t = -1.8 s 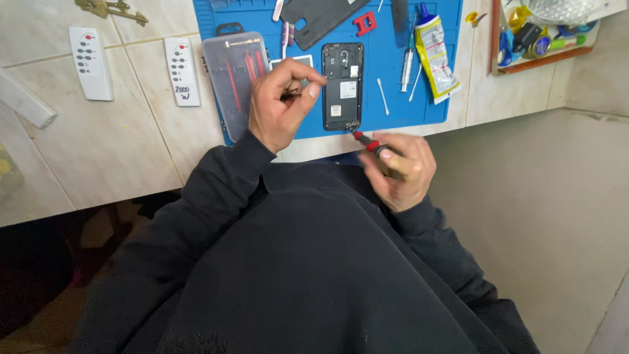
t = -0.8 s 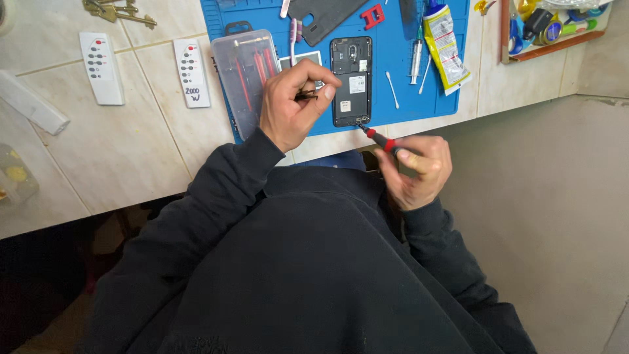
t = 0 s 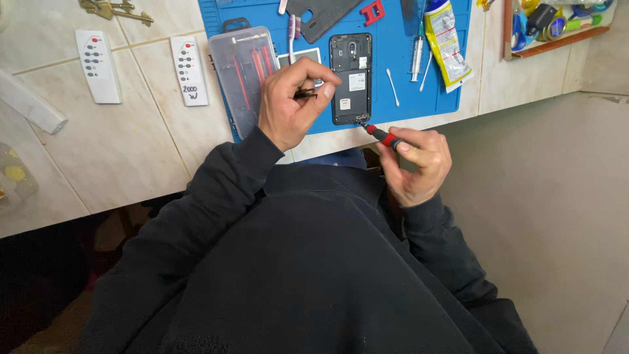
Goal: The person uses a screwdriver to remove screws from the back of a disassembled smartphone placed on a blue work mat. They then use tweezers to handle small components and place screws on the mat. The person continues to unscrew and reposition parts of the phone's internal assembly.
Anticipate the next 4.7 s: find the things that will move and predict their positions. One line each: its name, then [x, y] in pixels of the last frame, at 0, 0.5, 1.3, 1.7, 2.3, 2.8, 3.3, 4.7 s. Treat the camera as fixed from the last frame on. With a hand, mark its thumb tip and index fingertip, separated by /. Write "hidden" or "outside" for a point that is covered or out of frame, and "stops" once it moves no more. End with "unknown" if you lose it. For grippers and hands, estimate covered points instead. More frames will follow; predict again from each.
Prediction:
red and black precision screwdriver: [384, 137] [383, 139] [473, 96] [486, 82] [486, 72] [487, 73] [489, 72] [452, 81]
black curved tweezers: [307, 92] [309, 94] [353, 44] [368, 15] [374, 19] [370, 22] [371, 20] [382, 63]
left hand: [331, 84]/[336, 83] [334, 86]/[337, 86] [361, 43]/[358, 39] [360, 24]/[371, 11] [367, 21]/[376, 15] [368, 20]/[377, 17] [377, 19]/[374, 11] [383, 61]/[387, 55]
right hand: [382, 140]/[402, 145] [381, 139]/[397, 145] [476, 97]/[512, 86] [488, 86]/[513, 75] [490, 75]/[513, 64] [491, 75]/[513, 65] [493, 75]/[515, 63] [457, 95]/[471, 88]

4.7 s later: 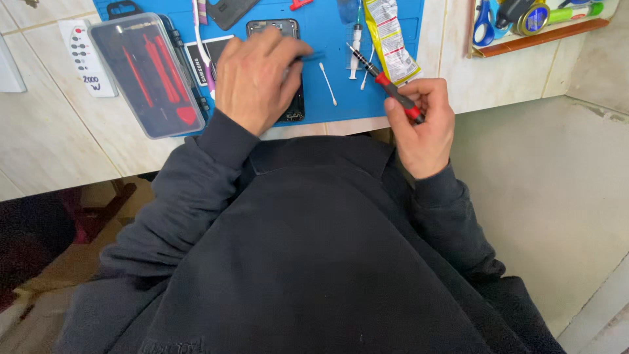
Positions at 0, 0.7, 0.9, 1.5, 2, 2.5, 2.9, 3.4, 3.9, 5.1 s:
red and black precision screwdriver: [386, 84] [375, 89] [378, 89] [373, 83] [384, 88] [402, 104] [401, 102] [405, 101] [417, 91] [416, 95]
black curved tweezers: [300, 59] [297, 56] [302, 62] [294, 61] [267, 46] [292, 59] [296, 58] [307, 63] [305, 61] [314, 72]
left hand: [299, 57]/[306, 49] [296, 53]/[301, 46] [301, 62]/[307, 54] [291, 60]/[299, 52] [279, 56]/[284, 22] [317, 79]/[326, 54] [319, 77]/[326, 56] [334, 81]/[343, 64] [329, 75]/[336, 53] [331, 74]/[334, 67]
right hand: [390, 101]/[406, 94] [381, 104]/[395, 98] [383, 105]/[398, 99] [378, 98]/[391, 93] [394, 103]/[412, 96] [421, 118]/[439, 109] [419, 113]/[436, 106] [423, 114]/[441, 105] [436, 110]/[455, 102] [448, 111]/[457, 94]

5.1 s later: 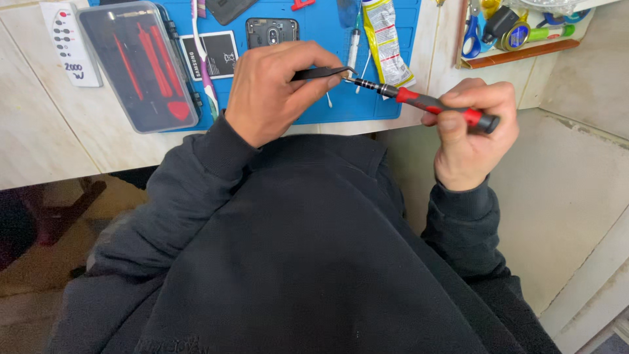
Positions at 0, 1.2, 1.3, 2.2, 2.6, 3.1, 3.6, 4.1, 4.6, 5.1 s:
red and black precision screwdriver: [419, 100] [469, 101] [473, 102] [466, 102] [473, 101] [475, 101] [471, 97] [465, 96] [457, 89] [445, 86]
black curved tweezers: [319, 73] [325, 80] [334, 85] [329, 83] [317, 81] [291, 65] [307, 73] [295, 83] [312, 95] [318, 110]
left hand: [337, 76]/[340, 69] [335, 82]/[335, 60] [340, 84]/[343, 63] [333, 75]/[341, 67] [329, 73]/[320, 78] [297, 76]/[290, 64] [312, 74]/[301, 66] [321, 80]/[316, 79] [332, 89]/[331, 91] [322, 71]/[336, 89]
right hand: [450, 117]/[455, 101] [529, 107]/[512, 98] [538, 104]/[513, 100] [530, 98]/[508, 97] [533, 102]/[517, 96] [538, 103]/[516, 97] [539, 94]/[512, 93] [530, 92]/[508, 93] [531, 84]/[496, 79] [508, 80]/[481, 81]

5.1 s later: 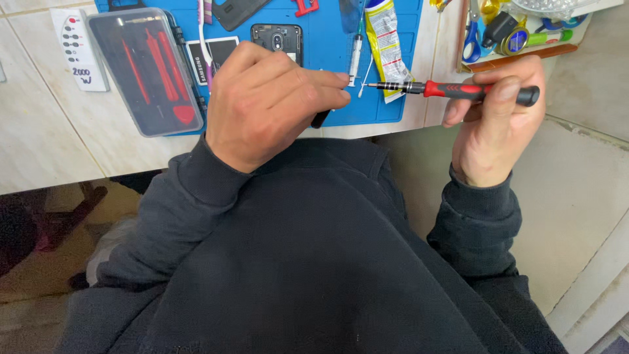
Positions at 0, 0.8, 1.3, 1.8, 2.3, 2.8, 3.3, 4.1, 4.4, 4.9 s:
red and black precision screwdriver: [448, 89] [450, 88] [446, 88] [443, 88] [445, 87] [442, 90] [440, 90] [439, 91] stops
left hand: [328, 74]/[342, 92] [349, 98]/[347, 104] [345, 96]/[349, 98] [350, 102]/[348, 99] [349, 100]/[347, 103] [329, 88]/[345, 96] stops
right hand: [511, 83]/[484, 84] [515, 81]/[487, 81] [507, 80]/[481, 80] [504, 81]/[481, 79] [505, 80]/[480, 80] [499, 84]/[481, 83] [500, 84]/[478, 83] [496, 85]/[475, 83] stops

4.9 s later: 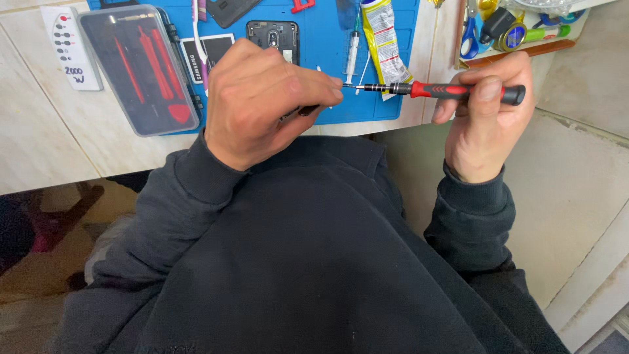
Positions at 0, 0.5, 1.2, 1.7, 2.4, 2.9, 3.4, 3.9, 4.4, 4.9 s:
red and black precision screwdriver: [433, 90] [432, 91] [355, 91] [333, 134] [305, 168] [300, 165] [301, 164] [317, 152] [312, 139] [313, 136]
black curved tweezers: [312, 107] [282, 97] [227, 140] stops
left hand: [322, 86]/[334, 96] [295, 83]/[301, 89] [241, 133]/[240, 134] [240, 132]/[241, 131] [239, 127]/[242, 127] stops
right hand: [490, 82]/[470, 82] [488, 84]/[469, 84] [367, 111]/[376, 96] [352, 146]/[359, 132] [318, 181]/[331, 177] [315, 177]/[325, 173] [317, 175]/[328, 171] [339, 163]/[349, 158] [336, 145]/[343, 144] [336, 139]/[344, 140]

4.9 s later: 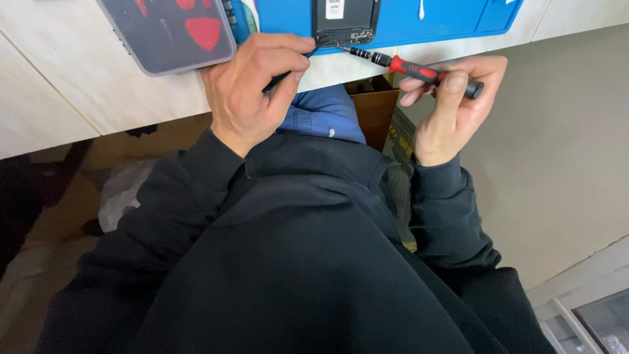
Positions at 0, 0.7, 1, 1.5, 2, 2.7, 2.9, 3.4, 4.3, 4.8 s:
red and black precision screwdriver: [409, 69] [417, 64] [418, 54] [419, 46] [421, 53] [411, 54] [411, 54] [412, 51] [416, 59] [405, 64]
right hand: [458, 75]/[452, 74] [477, 60]/[465, 68] [480, 41]/[458, 57] [483, 29]/[461, 52] [466, 46]/[458, 55] [459, 40]/[452, 53] [458, 38]/[452, 53] [463, 32]/[455, 52] [452, 50]/[450, 63] [439, 59]/[442, 65]

